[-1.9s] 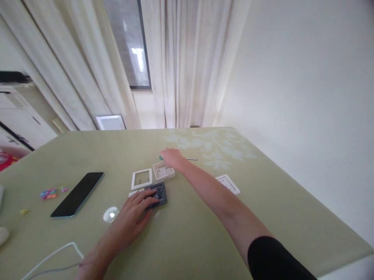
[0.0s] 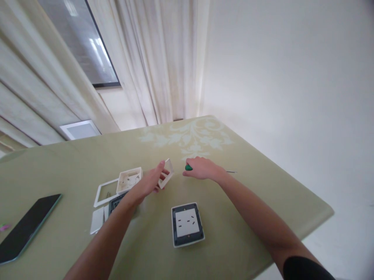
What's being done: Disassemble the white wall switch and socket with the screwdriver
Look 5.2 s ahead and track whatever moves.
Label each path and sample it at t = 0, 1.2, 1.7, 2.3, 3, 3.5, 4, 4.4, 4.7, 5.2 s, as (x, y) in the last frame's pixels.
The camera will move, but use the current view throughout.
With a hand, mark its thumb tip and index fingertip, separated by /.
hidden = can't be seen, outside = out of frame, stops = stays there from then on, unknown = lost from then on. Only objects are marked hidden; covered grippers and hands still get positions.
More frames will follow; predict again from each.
green-handled screwdriver: (191, 168) (164, 183) (161, 180) (163, 183) (165, 190) (151, 192) (156, 192) (157, 186) (157, 189) (160, 186)
gray socket module with white face: (187, 223) (169, 224) (169, 225) (170, 226) (168, 228) (168, 223) stops
white socket cover frame: (165, 173) (147, 170) stops
white square socket back box: (188, 233) (173, 230) (173, 229) (173, 231) (173, 229) stops
left hand: (164, 161)/(169, 175) (171, 234)/(171, 201) (172, 232)/(170, 207) (172, 230)/(170, 208) (171, 228)/(170, 208) (171, 227)/(169, 207) (171, 227)/(170, 209) (170, 228)/(168, 207) (170, 229)/(169, 201) (171, 229)/(168, 201)
right hand: (184, 173)/(189, 169) (153, 163)/(167, 186) (144, 186)/(163, 196) (141, 193)/(161, 203) (143, 212)/(165, 210) (137, 190)/(149, 190) (146, 189)/(154, 200) (136, 198)/(161, 185) (149, 196)/(148, 193) (151, 185)/(155, 182)

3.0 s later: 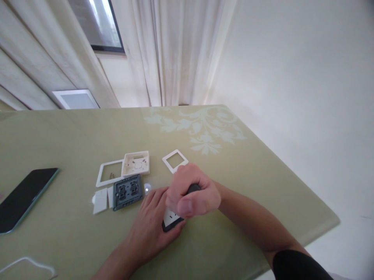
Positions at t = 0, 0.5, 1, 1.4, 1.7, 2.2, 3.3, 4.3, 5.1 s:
green-handled screwdriver: (193, 189) (178, 191) (185, 191) (180, 180) (180, 185) (182, 181) (183, 186) (181, 189) (174, 189)
left hand: (178, 217)/(179, 198) (179, 217)/(178, 197) (179, 217)/(179, 199) (177, 218)/(177, 197) (177, 218)/(178, 191) (178, 219)/(178, 191) (178, 219)/(177, 188) (178, 196)/(178, 200) (176, 195)/(179, 198)
right hand: (173, 217)/(191, 210) (163, 187)/(173, 186) (175, 187)/(180, 198) (157, 193)/(183, 179) (172, 192)/(169, 188) (174, 180)/(175, 174) (180, 179)/(178, 178) (172, 197)/(154, 189) (169, 204)/(152, 185)

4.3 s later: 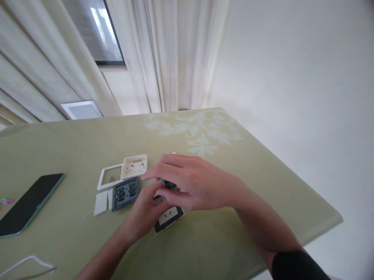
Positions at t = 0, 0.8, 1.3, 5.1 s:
green-handled screwdriver: (169, 185) (164, 186) (173, 182) (154, 192)
left hand: (173, 195)/(173, 200) (171, 195)/(174, 198) (175, 192)/(170, 201) (174, 225)/(175, 198)
right hand: (161, 192)/(144, 185) (158, 198)/(143, 182) (158, 191)/(150, 175) (139, 199)/(143, 191)

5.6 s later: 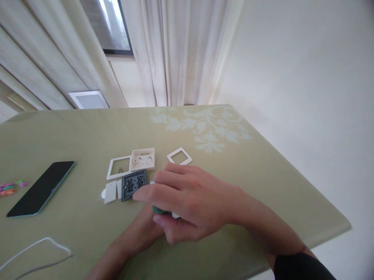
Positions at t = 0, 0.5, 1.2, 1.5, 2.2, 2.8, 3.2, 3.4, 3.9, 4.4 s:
green-handled screwdriver: (160, 210) (161, 203) (162, 193) (161, 194) (164, 194) (167, 195) (170, 195) (170, 194) (167, 193) (170, 192)
right hand: (156, 206)/(147, 195) (161, 203)/(133, 190) (150, 206)/(138, 188) (151, 210)/(138, 188) (153, 211)/(136, 190) (153, 209)/(135, 187) (154, 207)/(135, 185) (153, 207)/(134, 185) (152, 210)/(135, 186) (154, 204)/(135, 181)

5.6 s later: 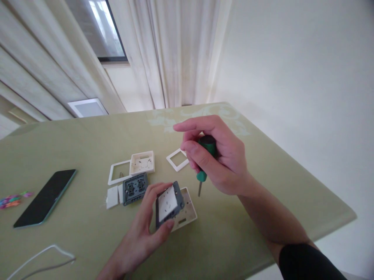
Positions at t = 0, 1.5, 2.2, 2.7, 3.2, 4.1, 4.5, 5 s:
green-handled screwdriver: (205, 162) hidden (168, 176) hidden hidden hidden hidden (203, 197)
gray socket module with white face: (169, 204) (145, 199) stops
left hand: (170, 216)/(171, 187) (135, 190)/(143, 178) (136, 187)/(145, 176) unknown
right hand: (189, 146)/(175, 131) (149, 192)/(154, 186) (150, 188)/(152, 176) (142, 216)/(149, 185) (144, 216)/(145, 187) (144, 217)/(142, 190) (145, 216)/(142, 189) (144, 212)/(142, 189)

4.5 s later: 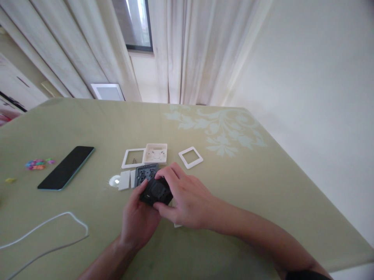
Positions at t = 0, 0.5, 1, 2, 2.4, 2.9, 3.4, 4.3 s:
green-handled screwdriver: hidden (216, 200) (185, 175) (183, 171) (181, 173) (188, 176) (190, 181) (262, 152)
gray socket module with white face: (157, 192) (156, 191) (159, 190) (154, 185) (152, 185) (153, 187) (148, 196) (215, 129)
left hand: (148, 180)/(157, 173) (149, 180)/(157, 175) (152, 177)/(159, 168) (139, 174)/(155, 163) (138, 174)/(154, 162) (145, 175)/(153, 161) (150, 182)/(150, 171) (203, 145)/(200, 144)
right hand: (156, 205)/(156, 179) (155, 202)/(156, 179) (166, 180)/(168, 167) (166, 180)/(165, 170) (164, 179)/(164, 172) (164, 175)/(165, 171) (162, 180)/(163, 176) (240, 120)/(236, 119)

